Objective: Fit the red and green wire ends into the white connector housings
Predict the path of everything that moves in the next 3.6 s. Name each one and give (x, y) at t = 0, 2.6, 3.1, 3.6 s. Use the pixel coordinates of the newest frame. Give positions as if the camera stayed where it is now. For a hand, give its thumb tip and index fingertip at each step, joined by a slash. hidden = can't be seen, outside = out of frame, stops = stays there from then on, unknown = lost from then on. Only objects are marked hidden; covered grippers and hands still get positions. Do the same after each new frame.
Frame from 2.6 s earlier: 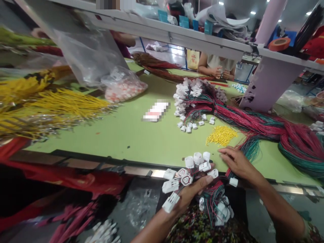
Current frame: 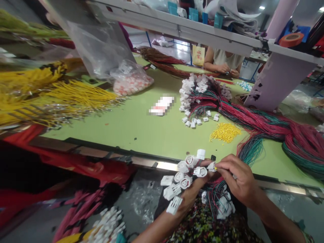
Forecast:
red and green wire bundle with white connectors: (198, 182) (201, 182) (201, 176) (200, 180)
left hand: (211, 170)/(210, 165) (217, 172)/(218, 177) (215, 167)/(214, 164) (213, 172)/(212, 164)
right hand: (220, 170)/(213, 169) (221, 174)/(219, 169) (229, 147)/(224, 146) (222, 151)/(220, 152)

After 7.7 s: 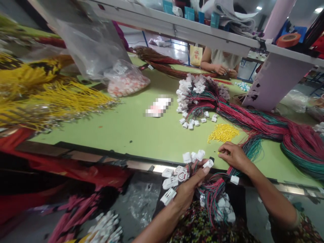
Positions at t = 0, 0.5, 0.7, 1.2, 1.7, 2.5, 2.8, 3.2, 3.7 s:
red and green wire bundle with white connectors: (196, 180) (197, 185) (197, 188) (197, 190) (200, 190) (198, 191) (201, 191) (198, 189) (199, 186)
left hand: (208, 166)/(208, 163) (210, 170)/(207, 164) (213, 171)/(213, 168) (215, 172)/(215, 170) (216, 174)/(214, 169) (212, 170)/(212, 168) (220, 181)/(222, 179) (214, 177)/(216, 171) (211, 167)/(211, 162)
right hand: (220, 154)/(219, 154) (218, 168)/(215, 170) (219, 171)/(214, 171) (217, 170)/(216, 170) (217, 174)/(216, 167) (221, 173)/(219, 165) (224, 187)/(218, 179) (222, 165)/(220, 164) (233, 209)/(234, 210)

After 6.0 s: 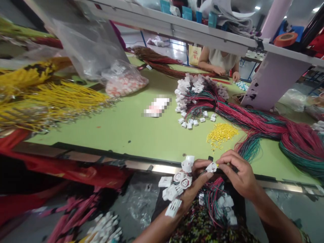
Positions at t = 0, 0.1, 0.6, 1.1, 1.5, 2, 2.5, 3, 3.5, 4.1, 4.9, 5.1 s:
red and green wire bundle with white connectors: (196, 188) (197, 189) (197, 192) (199, 193) (200, 194) (197, 191) (203, 200) (202, 192) (201, 189) (198, 187) (198, 190) (199, 192)
right hand: (221, 164)/(216, 166) (222, 168)/(216, 168) (220, 171)/(213, 172) (218, 170)/(216, 170) (215, 171)/(215, 170) (235, 194)/(234, 196) (212, 177)/(210, 172) (226, 180)/(219, 178) (226, 150)/(226, 153) (218, 164)/(216, 164) (224, 166)/(221, 168) (224, 172)/(219, 173)

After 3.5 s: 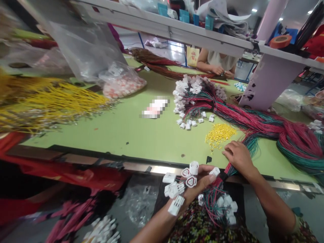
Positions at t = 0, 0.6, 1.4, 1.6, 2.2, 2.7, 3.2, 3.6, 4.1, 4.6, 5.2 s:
red and green wire bundle with white connectors: (199, 189) (196, 187) (197, 190) (198, 192) (198, 194) (198, 197) (196, 191) (205, 196) (201, 192) (199, 188) (196, 187)
small yellow plug: hidden hidden (220, 167) (219, 172) (216, 172) hidden hidden hidden hidden hidden hidden
left hand: (216, 176)/(216, 170) (212, 170)/(213, 165) (214, 174)/(213, 166) (215, 176)/(214, 167) (213, 177)/(214, 169) (215, 178)/(216, 172) (211, 170)/(211, 162) (216, 177)/(218, 180) (220, 186)/(221, 178) (215, 171)/(215, 166) (214, 169)/(214, 165)
right hand: (224, 150)/(225, 153) (216, 164)/(214, 164) (222, 166)/(219, 168) (222, 172)/(217, 172) (218, 173)/(216, 173) (216, 173)/(217, 171) (233, 188)/(232, 189) (218, 177)/(218, 167) (221, 184)/(219, 181) (228, 148)/(227, 151) (216, 163)/(215, 165)

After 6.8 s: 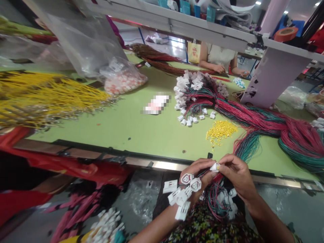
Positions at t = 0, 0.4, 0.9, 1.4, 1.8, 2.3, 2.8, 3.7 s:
red and green wire bundle with white connectors: (199, 190) (200, 192) (198, 188) (201, 184) (201, 190) (195, 182) stops
left hand: (215, 173)/(217, 164) (216, 173)/(218, 165) (213, 166)/(213, 158) (216, 164)/(216, 157) (215, 170)/(217, 167) (207, 162)/(208, 157) (208, 161)/(207, 158) (211, 162)/(210, 160)
right hand: (218, 167)/(219, 166) (217, 168)/(218, 167) (232, 171)/(229, 167) (213, 185)/(213, 170) (217, 168)/(218, 167) (215, 149)/(212, 151) (214, 154)/(213, 155) (214, 162)/(215, 164)

